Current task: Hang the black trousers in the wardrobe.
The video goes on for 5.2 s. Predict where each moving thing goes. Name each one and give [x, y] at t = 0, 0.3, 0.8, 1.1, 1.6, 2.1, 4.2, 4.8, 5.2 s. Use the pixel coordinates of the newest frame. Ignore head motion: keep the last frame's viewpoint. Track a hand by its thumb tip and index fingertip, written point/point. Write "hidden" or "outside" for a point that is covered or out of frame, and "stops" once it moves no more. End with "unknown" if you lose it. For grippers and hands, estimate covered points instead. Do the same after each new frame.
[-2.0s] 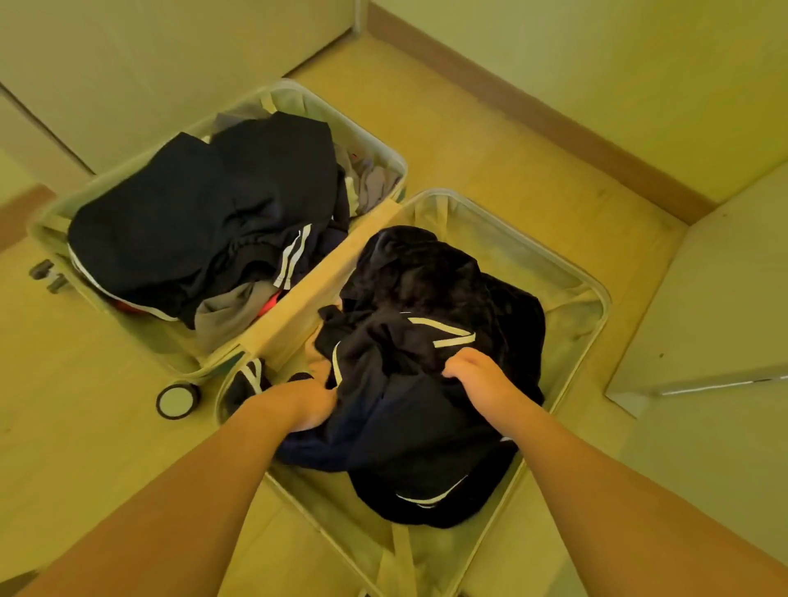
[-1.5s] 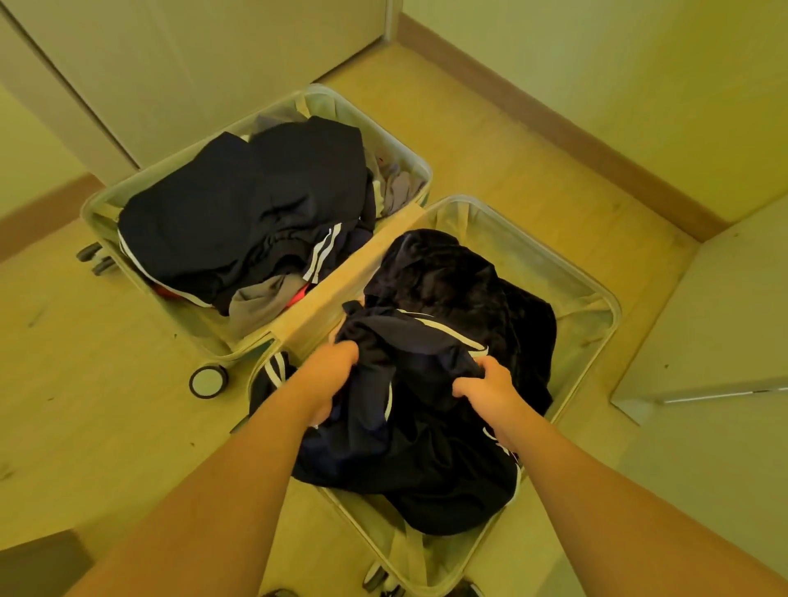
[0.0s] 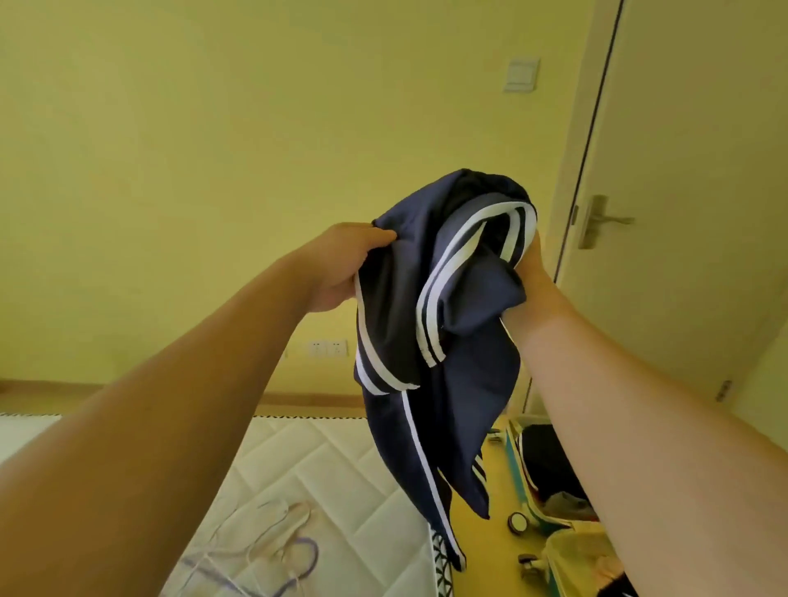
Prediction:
black trousers with white stripes: [443, 320] [332, 404] [322, 501] [317, 498] [313, 501] [322, 508] [319, 503] [334, 499] [341, 495]
white wire hanger: hidden hidden hidden outside [192, 574] [197, 540] [206, 390] [260, 360] [299, 368]
left hand: [391, 239]/[408, 249] [274, 310]/[287, 311] [243, 484]/[247, 476] [233, 555]/[229, 551] [223, 534]/[217, 530] [224, 493]/[222, 495] [261, 342]/[260, 350] [306, 299]/[288, 324] [335, 314]/[317, 337]
right hand: [492, 205]/[474, 209] [390, 306]/[370, 309] [322, 517]/[320, 505] [314, 531]/[321, 488] [324, 487]/[334, 491] [348, 466]/[358, 467] [373, 404]/[373, 413] [400, 385]/[396, 405] [386, 360]/[392, 382]

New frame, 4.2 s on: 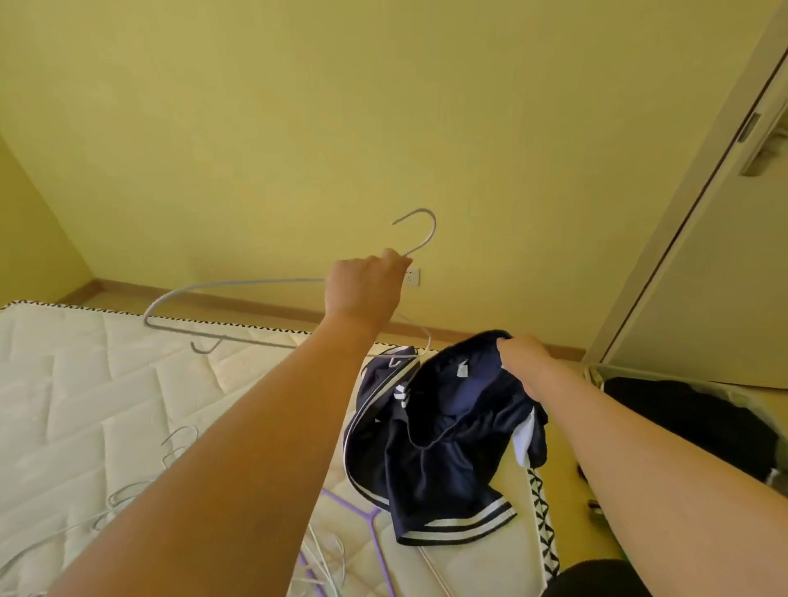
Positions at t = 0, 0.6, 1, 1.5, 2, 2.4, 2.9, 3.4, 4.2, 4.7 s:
black trousers with white stripes: [437, 437] [455, 436] [473, 436] [493, 448] [508, 432] [506, 424] [523, 425] [521, 439] [557, 441] [647, 418]
white wire hanger: [339, 308] [418, 279] [451, 294] [482, 282] [537, 253] [553, 295] [581, 296] [581, 307] [627, 332] outside
left hand: [393, 259]/[387, 268] [464, 207]/[439, 239] [490, 231]/[461, 259] [491, 260]/[484, 248] [471, 327]/[483, 329] [428, 265]/[437, 265] [477, 253]/[489, 248] [492, 273]/[499, 274] [553, 282]/[547, 281] [664, 210]/[677, 226]
right hand: [502, 343]/[497, 352] [538, 325]/[530, 347] [531, 295]/[541, 321] [526, 283]/[540, 315] [580, 276]/[562, 288] [599, 329]/[591, 342] [611, 334]/[608, 349] [620, 279]/[590, 285] [628, 292]/[611, 315] outside/[784, 261]

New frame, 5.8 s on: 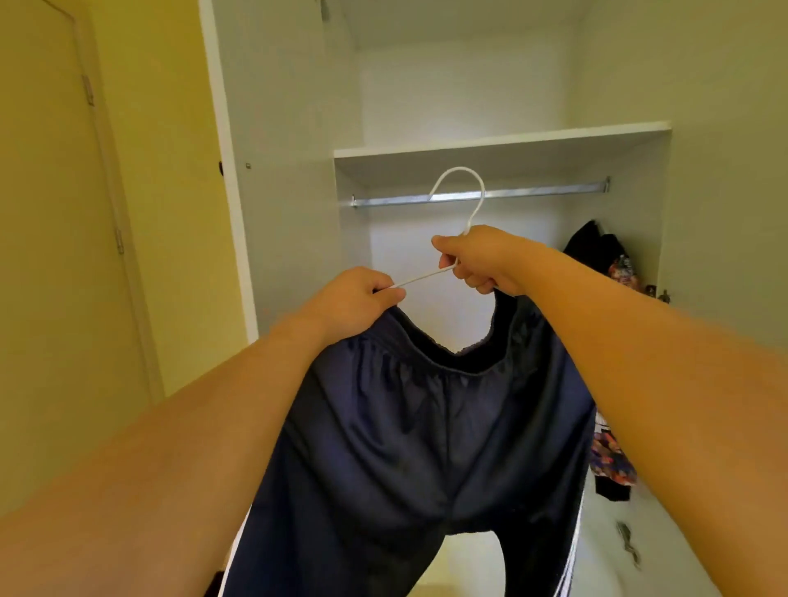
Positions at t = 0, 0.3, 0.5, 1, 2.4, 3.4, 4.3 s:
black trousers with white stripes: [431, 468] [514, 412] [502, 389] [507, 268] [558, 252] [584, 265] [584, 271]
white wire hanger: [449, 289] [505, 290] [498, 299] [504, 233] [551, 201] [585, 213] [589, 218]
left hand: [401, 288]/[376, 314] [462, 288]/[451, 306] [463, 301]/[456, 317] [466, 247]/[457, 238] [553, 224]/[554, 224] [589, 231]/[591, 238] [600, 225]/[590, 247]
right hand: [436, 241]/[445, 270] [492, 259]/[510, 289] [492, 281]/[504, 303] [498, 209]/[499, 214] [585, 215]/[588, 205] [621, 226]/[627, 210] [616, 227]/[619, 218]

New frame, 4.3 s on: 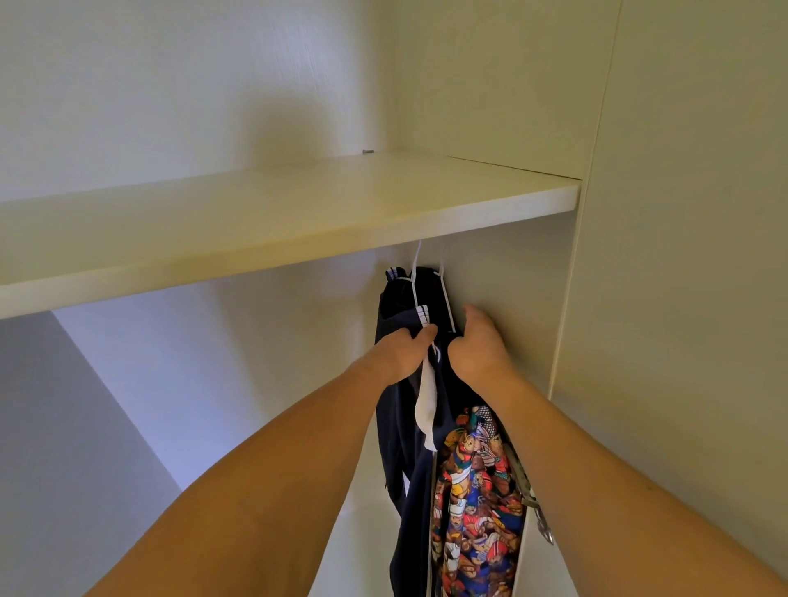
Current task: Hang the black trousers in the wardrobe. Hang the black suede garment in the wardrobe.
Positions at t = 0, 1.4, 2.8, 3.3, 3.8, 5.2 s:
black trousers with white stripes: [410, 437] outside hidden hidden hidden hidden
left hand: [434, 322]/[422, 360] outside unknown
right hand: [459, 345]/[464, 309] outside unknown

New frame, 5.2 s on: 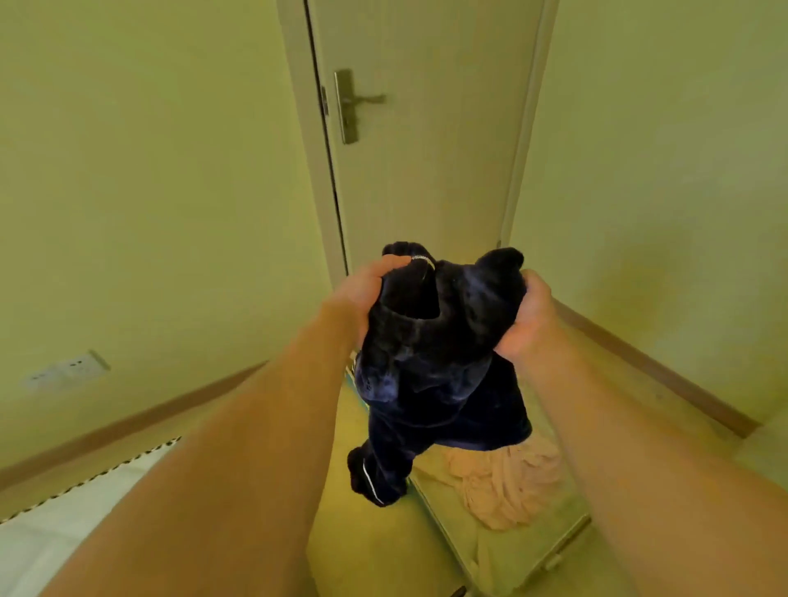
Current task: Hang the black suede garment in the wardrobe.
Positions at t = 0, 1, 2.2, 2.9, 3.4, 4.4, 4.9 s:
black suede top: [437, 363] outside outside outside outside outside outside
left hand: [416, 265]/[425, 286] outside outside outside outside outside outside
right hand: [507, 268]/[475, 270] outside outside/[13, 532] outside [12, 532]/[32, 532] outside outside

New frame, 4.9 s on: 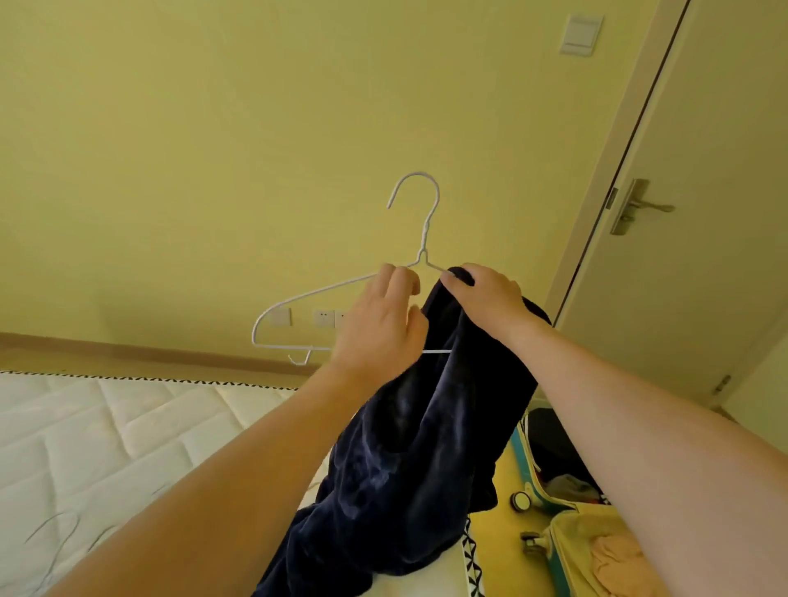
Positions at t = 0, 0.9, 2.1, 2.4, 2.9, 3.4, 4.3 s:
black suede top: [419, 449] [403, 433] [759, 412] outside hidden hidden hidden
white wire hanger: [406, 302] [461, 328] outside hidden hidden hidden hidden
left hand: [411, 305]/[414, 291] [325, 335]/[346, 339] outside/[695, 113] outside unknown
right hand: [446, 270]/[453, 291] [505, 326]/[503, 335] outside unknown

